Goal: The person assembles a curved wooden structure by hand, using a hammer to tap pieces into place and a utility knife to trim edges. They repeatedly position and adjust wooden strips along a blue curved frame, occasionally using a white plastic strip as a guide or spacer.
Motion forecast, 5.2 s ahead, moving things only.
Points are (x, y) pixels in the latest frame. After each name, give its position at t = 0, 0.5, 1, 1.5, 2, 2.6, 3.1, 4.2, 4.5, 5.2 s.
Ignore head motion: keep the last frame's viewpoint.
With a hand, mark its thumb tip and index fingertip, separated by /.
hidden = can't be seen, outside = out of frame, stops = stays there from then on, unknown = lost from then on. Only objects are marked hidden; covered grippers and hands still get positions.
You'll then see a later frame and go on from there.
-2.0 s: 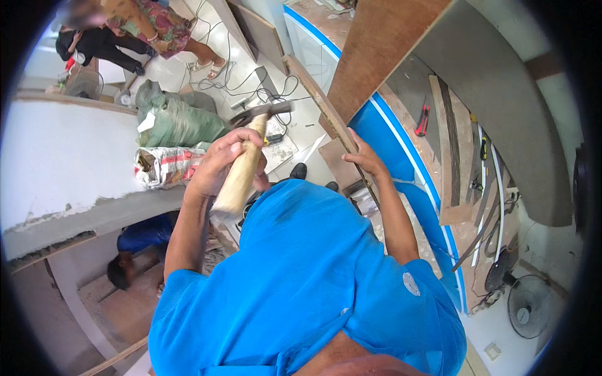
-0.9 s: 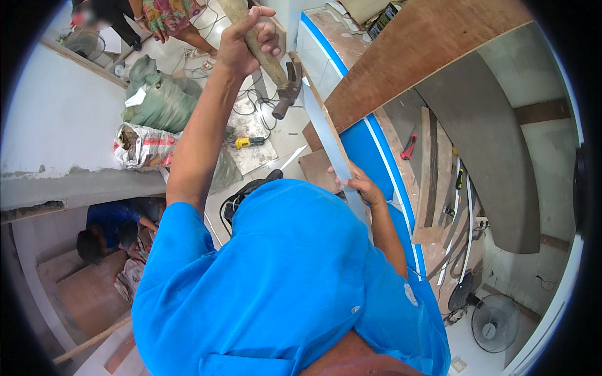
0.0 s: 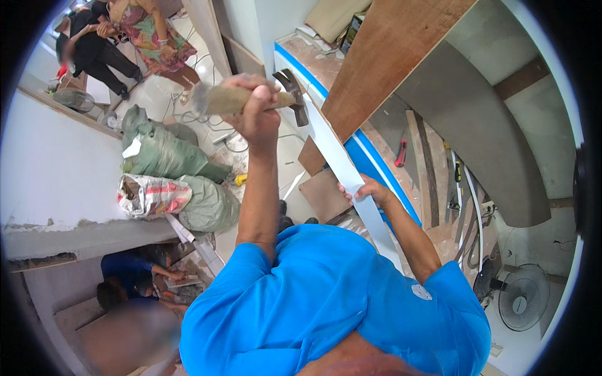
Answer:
wooden-handled claw hammer: (259, 100) (254, 159) (401, 142) (405, 148) (392, 137) (394, 142) stops
long plywood strip with white face: (345, 169) (349, 148) (346, 221) (332, 230) (325, 224) (311, 224) (331, 220) (330, 222) (326, 223) (312, 206)
left hand: (260, 92)/(249, 82) (234, 130)/(231, 124) (368, 129)/(365, 115) (393, 148)/(402, 142) (378, 141)/(390, 132) (317, 228)/(316, 221) (331, 210)/(327, 204) (325, 202)/(312, 198) (319, 201)/(309, 197) (305, 191)/(311, 202)
right hand: (360, 197)/(338, 177) (361, 154)/(335, 148) (307, 176)/(321, 144) (295, 172)/(310, 154) (286, 165)/(300, 149) (254, 165)/(259, 153) (346, 265)/(356, 263) (344, 251)/(352, 239) (343, 251)/(345, 244) (309, 214)/(320, 211)

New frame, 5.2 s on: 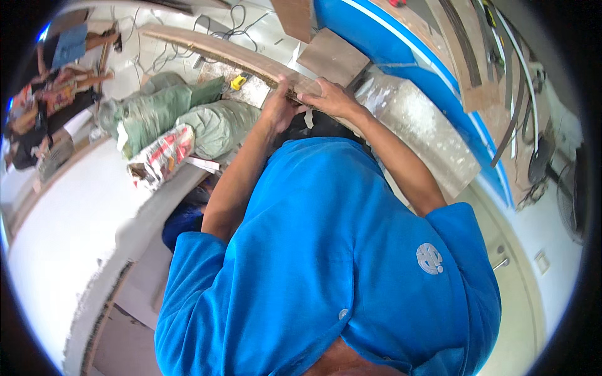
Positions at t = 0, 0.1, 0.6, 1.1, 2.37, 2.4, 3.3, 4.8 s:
long plywood strip with white face: (303, 86) (300, 85) (298, 92) (294, 89) (300, 90) (300, 91) (315, 84) (324, 104)
left hand: (282, 75)/(300, 81) (280, 73)/(297, 77) (289, 81)/(300, 84) (265, 73)/(285, 69) (295, 85)/(304, 90) (295, 86)/(304, 91) (294, 82)/(292, 82) outside
right hand: (299, 99)/(318, 86) (294, 100)/(313, 82) (305, 96)/(311, 101) (297, 97)/(309, 94) (299, 87)/(307, 109) (300, 89)/(308, 110) (307, 92)/(325, 81) (318, 126)/(335, 112)

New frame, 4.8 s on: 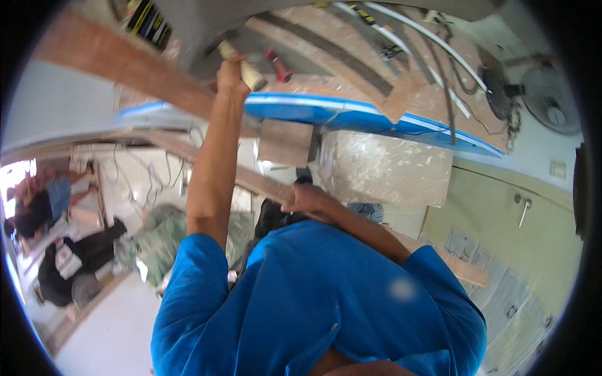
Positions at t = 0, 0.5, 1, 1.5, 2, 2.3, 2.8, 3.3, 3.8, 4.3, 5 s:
wooden-handled claw hammer: (237, 62) (219, 226) (237, 222) (237, 226) (239, 239) (230, 231) (236, 237) (235, 232) (238, 231) (241, 223) (223, 236)
long plywood strip with white face: (282, 193) (269, 180) (266, 186) (264, 190) (264, 182) (264, 189) (265, 187) (261, 187) (264, 183) (263, 183) (255, 197)
left hand: (244, 56)/(241, 56) (236, 230)/(228, 227) (251, 213)/(249, 218) (252, 222)/(249, 223) (250, 235)/(251, 237) (243, 229)/(243, 230) (248, 242)/(248, 240) (250, 231)/(248, 234) (249, 230)/(249, 235) (253, 221)/(254, 227) (235, 243)/(233, 236)
right hand: (285, 214)/(295, 194) (271, 197)/(278, 170) (263, 203)/(274, 181) (250, 201)/(263, 194) (254, 196)/(264, 176) (257, 205)/(265, 185) (260, 201)/(265, 183) (259, 202)/(266, 184) (262, 198)/(268, 179) (260, 199)/(266, 179) (253, 207)/(254, 202)

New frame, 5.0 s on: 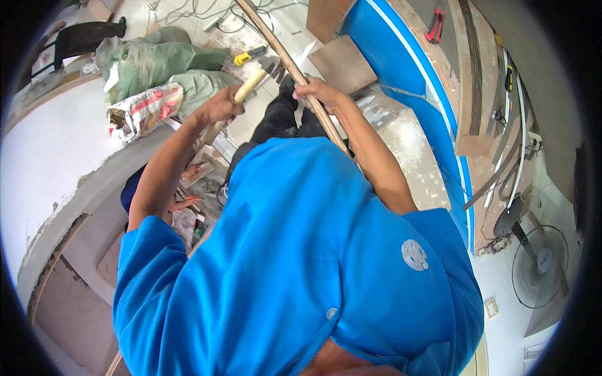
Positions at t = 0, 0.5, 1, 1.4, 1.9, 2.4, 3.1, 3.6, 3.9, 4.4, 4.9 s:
wooden-handled claw hammer: (239, 96) (222, 98) (245, 97) (252, 60) (267, 51) (256, 72) (262, 65) (227, 6) (234, 8) outside (207, 6)
long plywood strip with white face: (303, 86) (306, 77) (320, 62) (324, 58) (314, 55) (317, 43) (326, 38) (320, 32) (324, 36) (309, 34) (306, 11)
left hand: (244, 112)/(246, 104) (229, 112)/(225, 109) (253, 108)/(255, 104) (264, 53)/(267, 56) (284, 42)/(286, 43) (271, 83)/(263, 81) (278, 70)/(270, 75) (240, 25)/(221, 18) (245, 30)/(227, 23) (204, 16)/(195, 8) (234, 4)/(226, 9)
right hand: (295, 94)/(293, 89) (308, 103)/(304, 90) (342, 127)/(355, 104) (359, 138)/(367, 110) (354, 137)/(365, 104) (359, 114)/(365, 92) (368, 115)/(381, 90) (364, 116)/(380, 91) (365, 118)/(376, 92) (351, 113)/(361, 85) (359, 106)/(371, 79)

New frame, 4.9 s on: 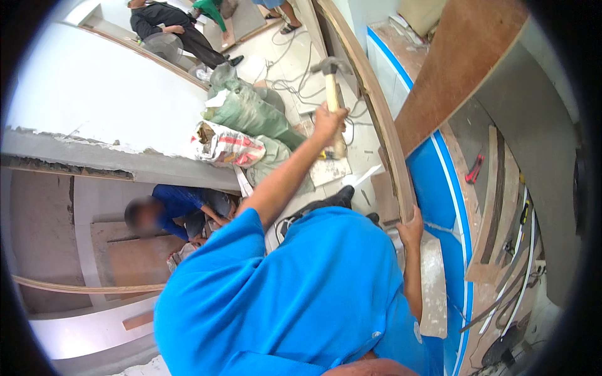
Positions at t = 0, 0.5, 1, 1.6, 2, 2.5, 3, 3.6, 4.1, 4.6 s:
wooden-handled claw hammer: (333, 102) (357, 143) (396, 161) (459, 130) stops
long plywood strip with white face: (388, 136) (381, 166) (389, 211) (393, 227) (396, 231) (396, 221) (398, 223) (397, 225) (396, 217) (394, 209)
red and black utility knife: (474, 169) (474, 169) (474, 169) (474, 169) (476, 162) (440, 183) (392, 207) (395, 216) (374, 165) (366, 153)
left hand: (349, 110)/(342, 110) (364, 137)/(367, 139) (378, 176)/(380, 164) (453, 127)/(441, 116) (469, 169)/(472, 152) (471, 166)/(472, 155) (375, 204)/(383, 196) (381, 214)/(386, 206) (361, 164)/(364, 156) (377, 155)/(377, 159)
right hand: (399, 225)/(415, 206) (390, 234)/(404, 219) (386, 241)/(402, 227) (386, 245)/(402, 235) (389, 250)/(406, 243) (397, 258)/(412, 247) (406, 261)/(415, 247) (404, 260)/(413, 247) (406, 260)/(415, 246) (407, 266)/(415, 249)

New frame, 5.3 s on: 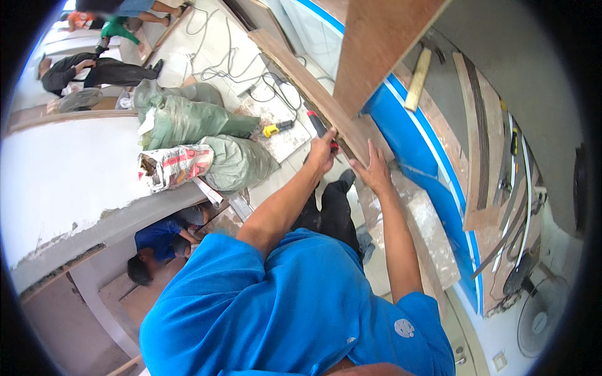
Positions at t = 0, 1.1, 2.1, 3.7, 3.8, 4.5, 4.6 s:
long plywood strip with white face: (362, 150) (345, 134) (383, 106) (338, 134) (338, 133) (347, 122) (340, 116)
red and black utility knife: (323, 132) (296, 108) (440, 100) stops
left hand: (334, 128)/(335, 128) (312, 103)/(318, 100) (427, 119)/(422, 104) (315, 121)/(318, 127) (311, 121)/(315, 128) (374, 172)/(386, 161) (373, 172)/(381, 163)
right hand: (350, 164)/(372, 140) (364, 159)/(345, 159) (424, 138)/(396, 151) (348, 113)/(335, 130) (349, 111)/(335, 131) (347, 93)/(336, 116) (347, 96)/(333, 118)

